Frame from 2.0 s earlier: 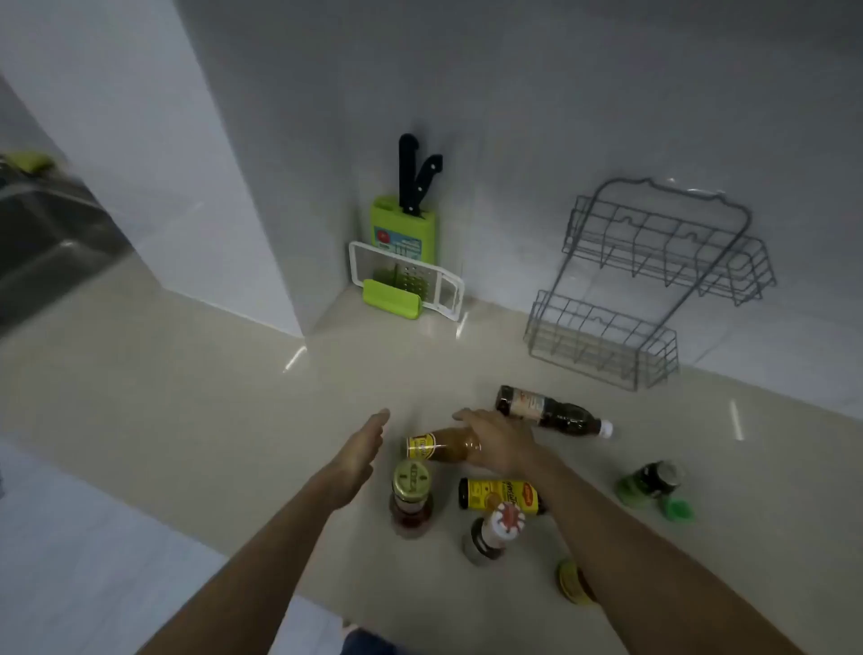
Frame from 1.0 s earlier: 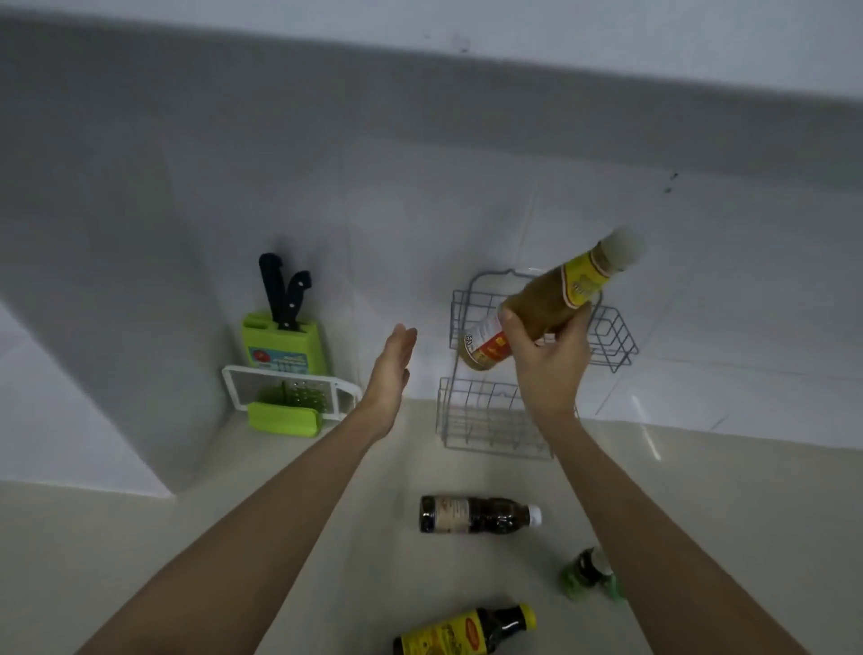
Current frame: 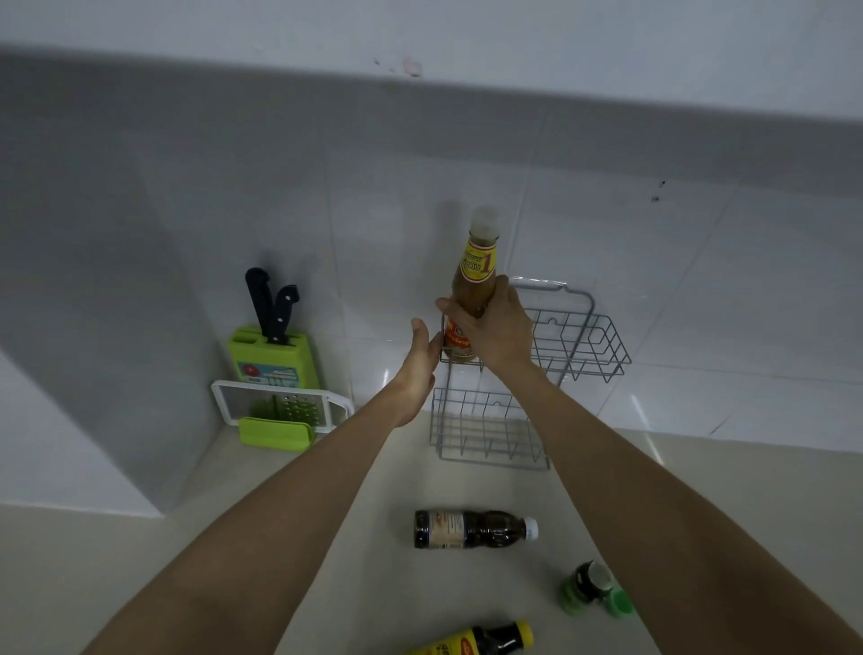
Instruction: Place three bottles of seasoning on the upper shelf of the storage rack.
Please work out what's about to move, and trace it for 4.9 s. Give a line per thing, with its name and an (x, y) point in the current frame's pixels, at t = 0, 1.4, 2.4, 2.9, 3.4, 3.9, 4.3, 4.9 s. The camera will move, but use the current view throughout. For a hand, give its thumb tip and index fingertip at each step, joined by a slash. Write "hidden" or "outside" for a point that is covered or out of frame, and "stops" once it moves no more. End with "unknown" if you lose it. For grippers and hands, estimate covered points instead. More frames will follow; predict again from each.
dark sauce bottle with white cap and beige label: (473, 529) (487, 453) (515, 305) stops
left hand: (419, 318)/(441, 332) (384, 407)/(409, 418) (446, 299)/(457, 292) (458, 298)/(455, 286) (459, 300)/(455, 292) (470, 312)/(460, 297) stops
right hand: (440, 299)/(482, 289) (469, 468)/(474, 453) (492, 324)/(535, 267) (490, 337)/(503, 292) (496, 331)/(502, 293) (493, 328)/(506, 294) stops

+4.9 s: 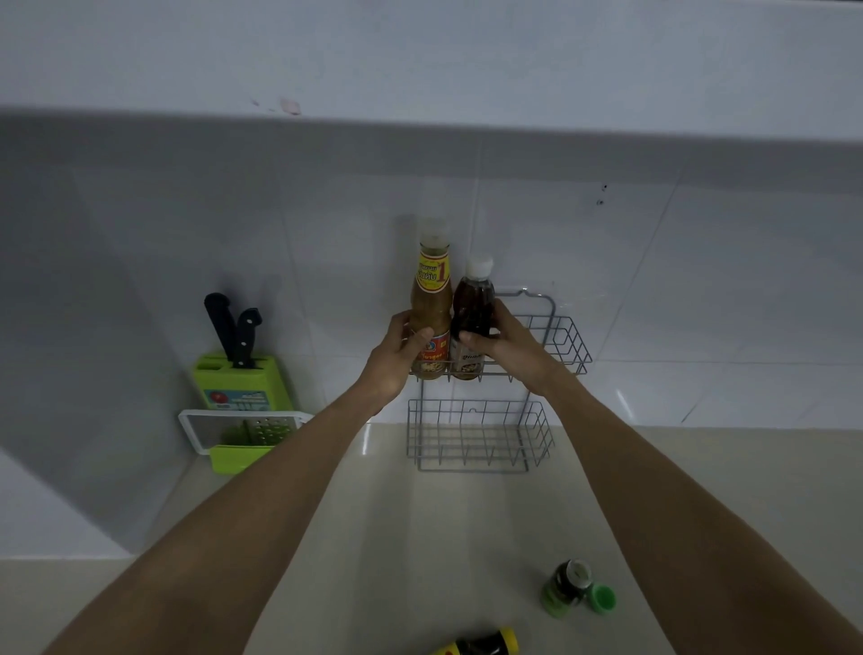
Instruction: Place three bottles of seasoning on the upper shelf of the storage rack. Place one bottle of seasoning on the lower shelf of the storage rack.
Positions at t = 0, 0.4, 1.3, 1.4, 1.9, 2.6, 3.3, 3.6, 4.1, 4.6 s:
Maggi bottle with yellow cap and label: (472, 647) (472, 647) outside (425, 636) (417, 617) (506, 377) (510, 323) stops
left hand: (428, 325)/(418, 310) (418, 320)/(398, 304) (359, 521)/(365, 511) (364, 517)/(371, 506) (362, 519)/(372, 509) (393, 410)/(382, 387) (402, 308)/(425, 303) (406, 311)/(415, 303) (298, 531)/(310, 502) outside
right hand: (458, 332)/(468, 299) (464, 328)/(495, 295) (475, 641)/(450, 617) (456, 600)/(434, 588) (424, 556)/(451, 578) (503, 351)/(525, 339) (489, 325)/(514, 298) (489, 330)/(515, 298) (426, 477)/(418, 469) outside

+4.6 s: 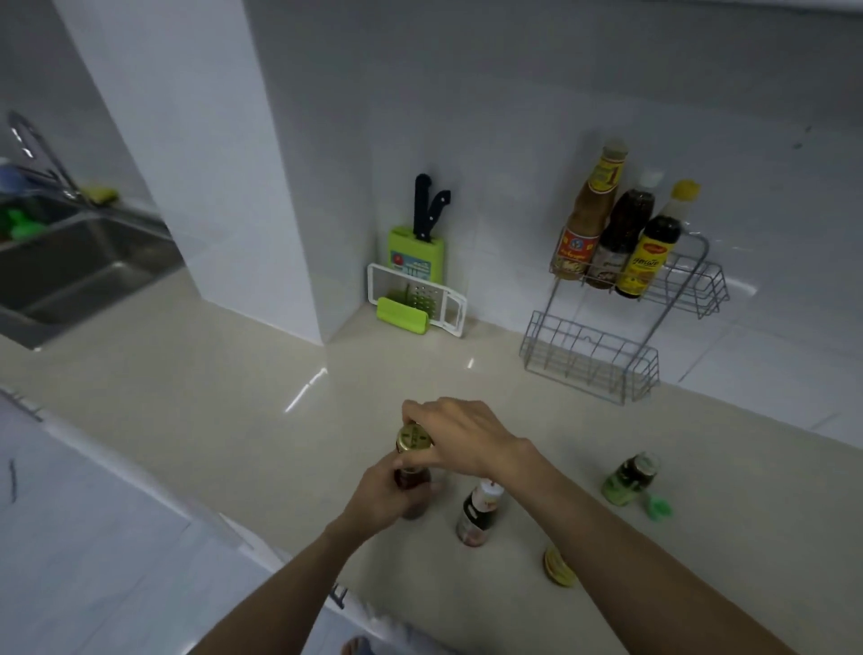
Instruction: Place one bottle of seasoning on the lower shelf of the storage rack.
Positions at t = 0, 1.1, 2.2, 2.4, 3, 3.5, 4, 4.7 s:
red sauce bottle with gold cap: (414, 473) (431, 376) (471, 356) (498, 343) (584, 319) (562, 316) (551, 320) (546, 321)
left hand: (434, 493)/(427, 467) (464, 376)/(463, 372) (494, 379)/(484, 346) (487, 399)/(491, 366) (515, 363)/(514, 326) (532, 350)/(535, 330) (524, 359)/(536, 343) (518, 357)/(523, 323)
right hand: (394, 461)/(415, 426) (460, 276)/(488, 287) (495, 273)/(517, 297) (501, 243)/(531, 279) (567, 318)/(594, 316) (545, 317)/(562, 315) (540, 311)/(556, 311) (547, 322)/(576, 310)

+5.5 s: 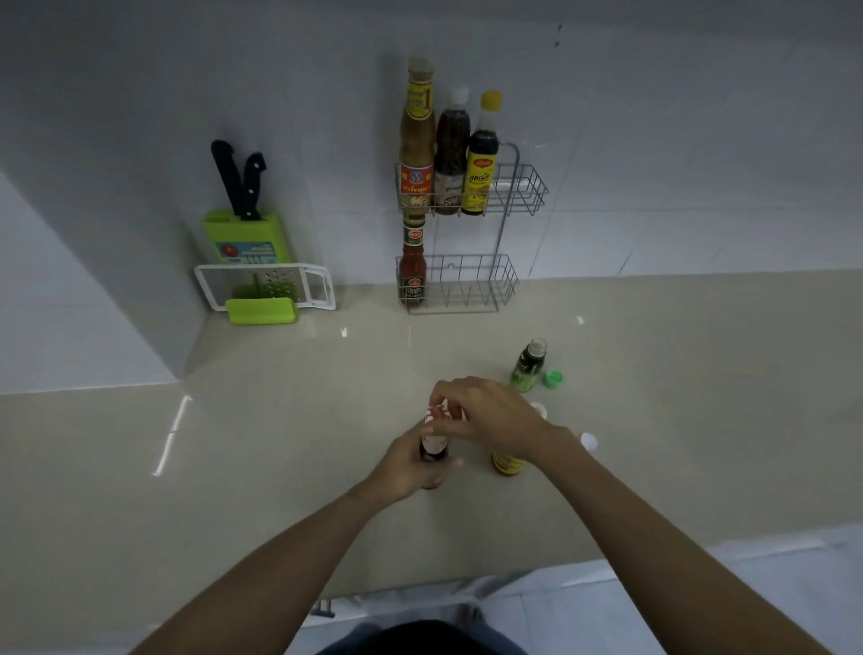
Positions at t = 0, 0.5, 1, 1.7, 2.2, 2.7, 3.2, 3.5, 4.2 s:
dark sauce bottle with red-and-white cap: (434, 447) (440, 387) (436, 373) (428, 382) (429, 366) (428, 376) (414, 380) (422, 383) (406, 368)
left hand: (460, 463)/(454, 440) (457, 393)/(460, 382) (461, 369)/(452, 364) (443, 387)/(453, 374) (451, 371)/(448, 365) (456, 373)/(453, 368) (439, 377)/(430, 376) (442, 398)/(439, 389) (432, 364)/(424, 359)
right hand: (422, 429)/(435, 410) (431, 313)/(446, 302) (438, 276)/(457, 290) (437, 290)/(441, 282) (423, 269)/(455, 267) (434, 278)/(457, 283) (435, 292)/(457, 292) (433, 313)/(462, 305) (427, 283)/(448, 309)

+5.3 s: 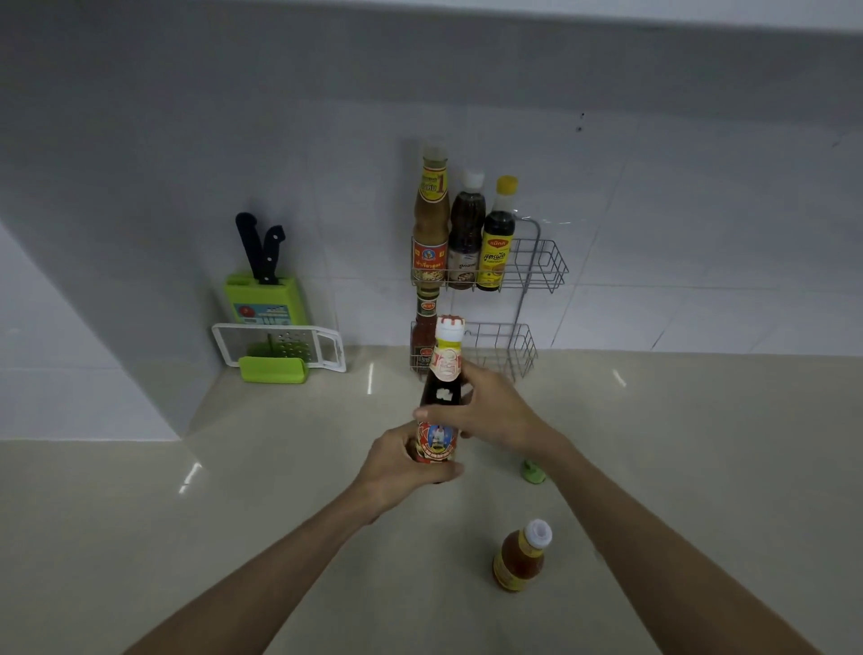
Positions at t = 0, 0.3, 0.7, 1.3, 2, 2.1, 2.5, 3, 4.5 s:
dark sauce bottle with red-and-white cap: (441, 396) (466, 340) (464, 322) (453, 334) stops
orange chili sauce bottle with yellow label: (520, 556) (520, 556) (520, 556) (520, 556) (520, 556) (520, 556) (525, 547) (539, 544) (513, 508)
small white bottle lid: (607, 553) (607, 553) (607, 553) (607, 553) (607, 553) (607, 553) (589, 526) (558, 479) hidden
left hand: (463, 471)/(453, 440) (438, 413)/(437, 369) (429, 371)/(419, 324) (428, 375)/(416, 331) (463, 497)/(483, 438) (490, 548)/(509, 481) (540, 579)/(535, 538) (570, 552)/(557, 522) (551, 506)/(545, 494)
right hand: (416, 412)/(428, 379) (449, 350)/(463, 328) (448, 333)/(460, 317) (441, 339)/(455, 329) (564, 402)/(552, 365) (587, 451)/(571, 419) (614, 573)/(591, 544) (556, 482)/(548, 468) (552, 394)/(578, 413)

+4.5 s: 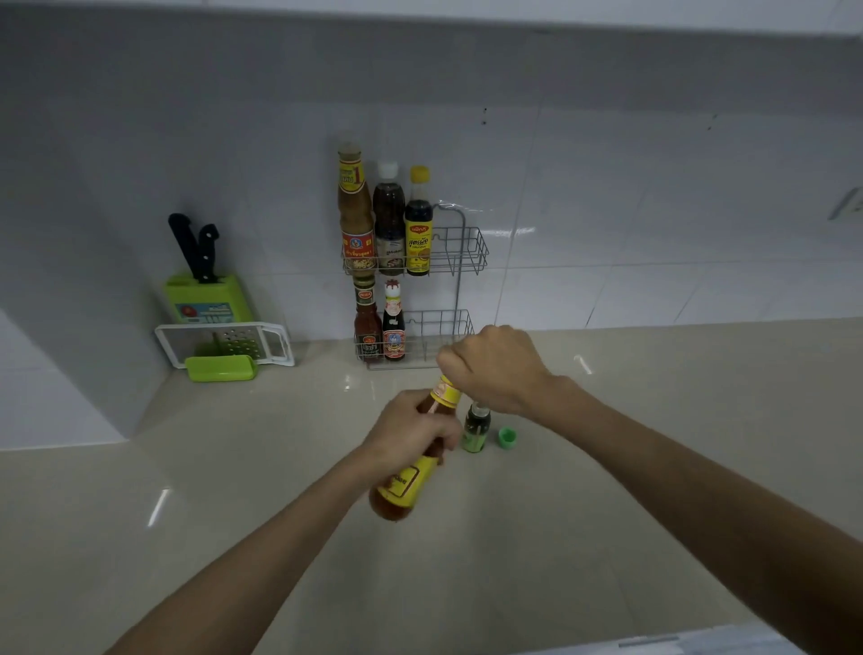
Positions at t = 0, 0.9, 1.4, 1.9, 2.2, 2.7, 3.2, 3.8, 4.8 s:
orange chili sauce bottle with yellow label: (415, 454) (394, 479) (422, 403) (416, 336) (428, 303) (417, 319) stops
small dark bottle with green label: (476, 428) (476, 428) (476, 428) (476, 428) (476, 428) (476, 428) (476, 428) (475, 423) (450, 397)
green bottle cap: (507, 438) (507, 438) (507, 438) (507, 438) (507, 438) (507, 438) (507, 438) (511, 433) (465, 355)
small white bottle lid: hidden hidden (435, 319) (429, 287) (440, 285) (420, 288) stops
left hand: (449, 449)/(448, 441) (430, 467)/(426, 458) (443, 472)/(437, 438) (414, 402)/(391, 359) (387, 358)/(347, 321) (386, 362)/(366, 318) (385, 359)/(361, 318) (487, 436)/(481, 416) (469, 413)/(464, 379)
right hand: (445, 350)/(472, 367) (426, 374)/(444, 391) (408, 325)/(433, 343) (402, 340)/(415, 318) (417, 314)/(433, 294) (405, 325)/(421, 315) (438, 324)/(441, 307) (506, 441)/(503, 421) (453, 361)/(443, 328)

